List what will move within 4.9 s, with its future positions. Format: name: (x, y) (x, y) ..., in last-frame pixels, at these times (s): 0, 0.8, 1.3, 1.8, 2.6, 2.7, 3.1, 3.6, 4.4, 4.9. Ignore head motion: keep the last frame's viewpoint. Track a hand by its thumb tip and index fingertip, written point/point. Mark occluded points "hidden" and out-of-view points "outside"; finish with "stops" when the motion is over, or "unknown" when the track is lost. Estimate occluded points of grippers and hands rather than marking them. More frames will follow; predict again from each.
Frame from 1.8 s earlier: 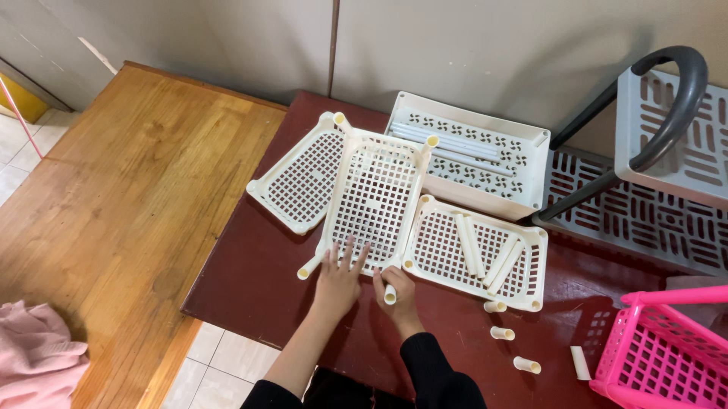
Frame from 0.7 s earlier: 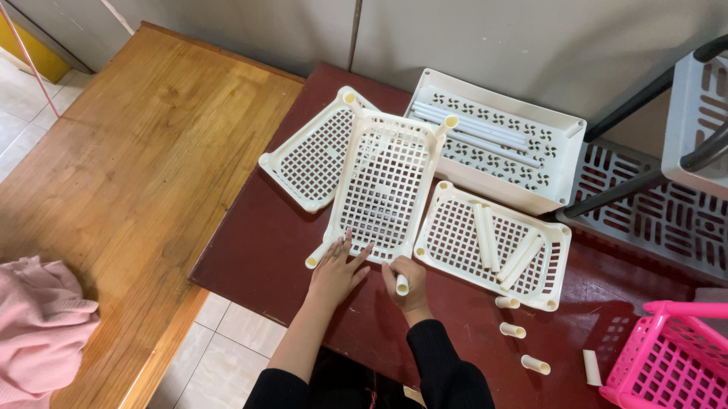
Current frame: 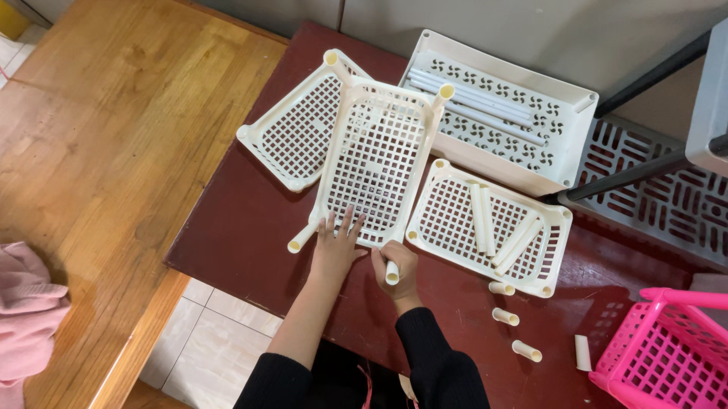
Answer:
long cream tube: (391, 268) (390, 261) (391, 268) (394, 268) (391, 268) (389, 270) (397, 262) (397, 263) (480, 228) (470, 183)
right hand: (376, 249)/(384, 261) (385, 239)/(380, 260) (368, 255)/(381, 268) (368, 256)/(380, 269) (364, 262)/(382, 275) (365, 264)/(383, 275) (384, 238)/(382, 261) (379, 242)/(380, 263) (473, 225)/(487, 227) (469, 233)/(505, 232)

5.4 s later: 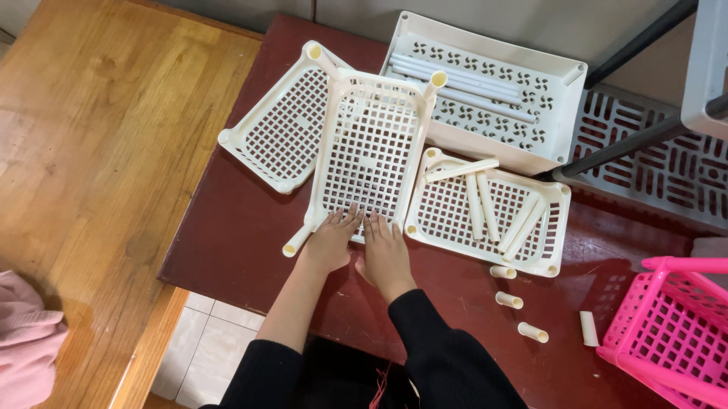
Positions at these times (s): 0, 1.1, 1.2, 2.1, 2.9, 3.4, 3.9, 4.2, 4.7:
left hand: (350, 247)/(360, 210) (292, 248)/(296, 229) (297, 244)/(297, 231) (296, 237)/(293, 225) (306, 257)/(302, 246) (303, 260)/(300, 226) (310, 211)/(319, 225) (312, 211)/(317, 227) (325, 226)/(313, 234)
right hand: (359, 259)/(369, 219) (349, 243)/(350, 203) stops

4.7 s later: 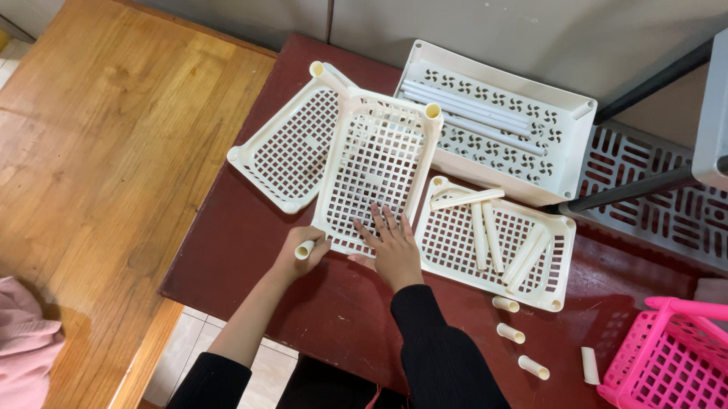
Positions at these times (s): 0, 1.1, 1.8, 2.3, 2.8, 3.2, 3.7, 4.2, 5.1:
cream lattice basket: (373, 178) (386, 178) (390, 177) stops
long cream tube: (306, 248) (293, 247) (290, 236) (298, 233) (299, 235) (291, 244) (313, 242) (314, 238) (307, 236)
left hand: (327, 244)/(315, 251) (311, 221)/(317, 238) (304, 214)/(311, 217) (324, 222)/(317, 233) (325, 226)/(315, 237) (314, 221)/(314, 237) (325, 250)/(313, 242) (335, 227)/(322, 240) (325, 242)/(313, 236)
right hand: (349, 260)/(353, 220) (351, 260)/(360, 217) (350, 253)/(363, 213) stops

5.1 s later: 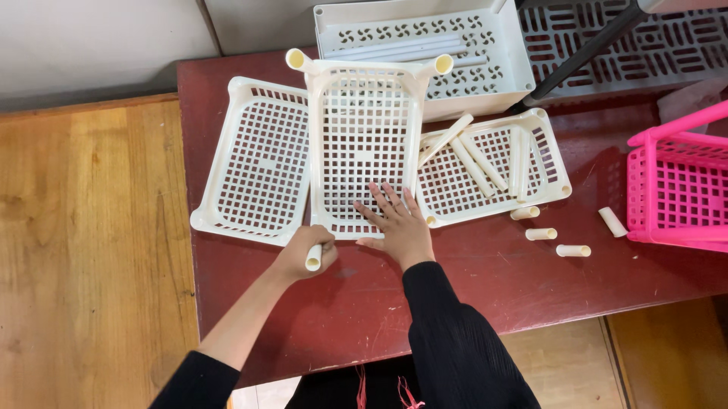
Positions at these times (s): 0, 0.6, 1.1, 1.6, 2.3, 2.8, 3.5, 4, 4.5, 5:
cream lattice basket: (364, 156) (367, 155) (371, 153) (375, 153) (372, 157) (373, 167) (377, 159) stops
long cream tube: (315, 256) (299, 256) (305, 240) (249, 223) (350, 199) (449, 168) (555, 196) stops
short cream tube: (524, 212) (524, 212) (524, 212) (524, 212) (524, 212) (524, 212) (524, 212) (495, 186) hidden hidden
short cream tube: (540, 234) (540, 234) (540, 234) (540, 234) (540, 234) (540, 234) (540, 234) (520, 217) hidden hidden
short cream tube: (612, 222) (612, 222) (612, 222) (612, 222) (612, 222) (612, 222) (612, 222) (612, 222) (612, 222) (574, 196)
left hand: (333, 250)/(319, 252) (321, 228)/(316, 247) (327, 237)/(312, 243) (269, 201)/(266, 210) (359, 210)/(351, 202) (411, 195)/(398, 170) (489, 209)/(495, 174) (497, 195)/(483, 178) (470, 188)/(451, 167) (471, 215)/(475, 192)
right hand: (357, 245)/(354, 202) (356, 246)/(355, 201) (354, 243)/(354, 199) (355, 240)/(356, 197) (357, 237)/(364, 205) (445, 187)/(451, 176) (525, 234)/(541, 198) (510, 219)/(521, 208) (515, 153)/(511, 139) (554, 198)/(556, 192)

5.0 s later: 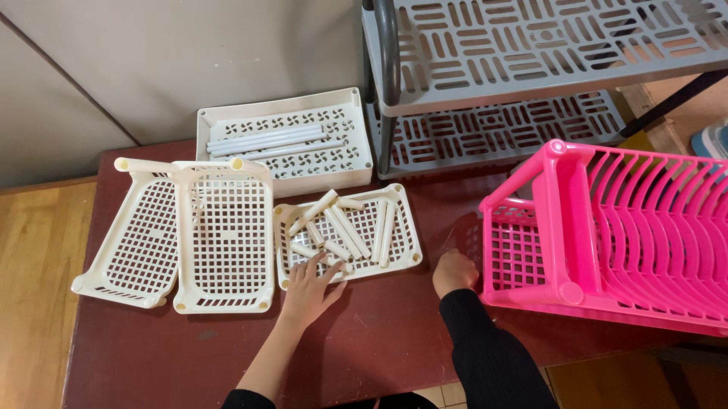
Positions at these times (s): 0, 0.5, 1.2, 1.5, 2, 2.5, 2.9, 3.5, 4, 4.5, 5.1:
cream lattice basket: (229, 235) (229, 235) (235, 236) (240, 240) (256, 257) (254, 275) stops
shallow cream lattice tray: (346, 237) (348, 242) (400, 238) (406, 238) stops
long cream tube: (249, 167) (249, 167) (249, 167) (249, 167) (249, 167) (302, 255) (319, 241) (322, 251) (318, 252) (330, 255) (310, 266)
short cream tube: (421, 265) (375, 240) hidden hidden hidden hidden hidden hidden hidden hidden hidden
left hand: (340, 282)/(340, 261) (329, 296)/(346, 276) (283, 285)/(267, 252) (283, 294)/(273, 262) (271, 330)/(277, 294) (249, 348)/(263, 313) (277, 286)/(274, 270) (310, 273)/(304, 249) stops
right hand: (449, 264)/(455, 258) (372, 247)/(375, 224) (415, 265)/(437, 223) (420, 265)/(440, 220) (314, 258)/(323, 207) (290, 261)/(309, 263) (302, 243)/(307, 245) (308, 240)/(315, 259) (300, 256)/(311, 268) (307, 268)/(332, 275) (296, 250)/(309, 267)

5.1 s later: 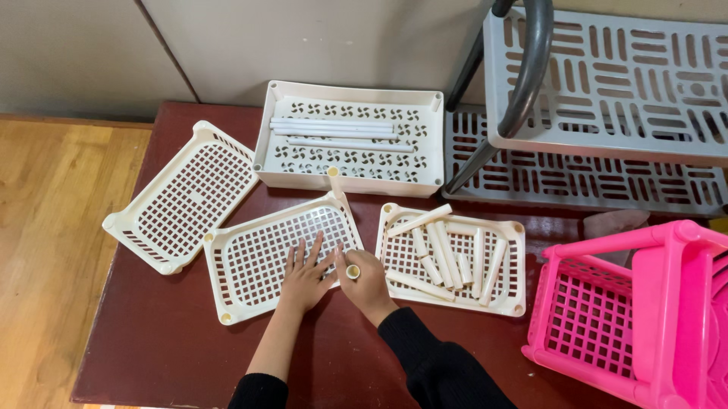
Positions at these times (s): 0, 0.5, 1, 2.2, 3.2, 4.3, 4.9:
long cream tube: (353, 272) (403, 261) hidden hidden hidden hidden hidden
long cream tube: (336, 184) (336, 184) (336, 184) (356, 201) (360, 205) (357, 199) (362, 192)
left hand: (339, 272)/(337, 247) (340, 270)/(340, 244) (338, 284)/(341, 259) (357, 270)/(337, 227) (355, 273)/(338, 227) (353, 273)/(339, 228) (361, 274)/(340, 228)
right hand: (339, 249)/(347, 270) (415, 215)/(432, 217) (365, 209)/(394, 183) (338, 195)/(344, 215) (346, 192)/(352, 220) (343, 194)/(346, 210) (343, 197)/(361, 211)

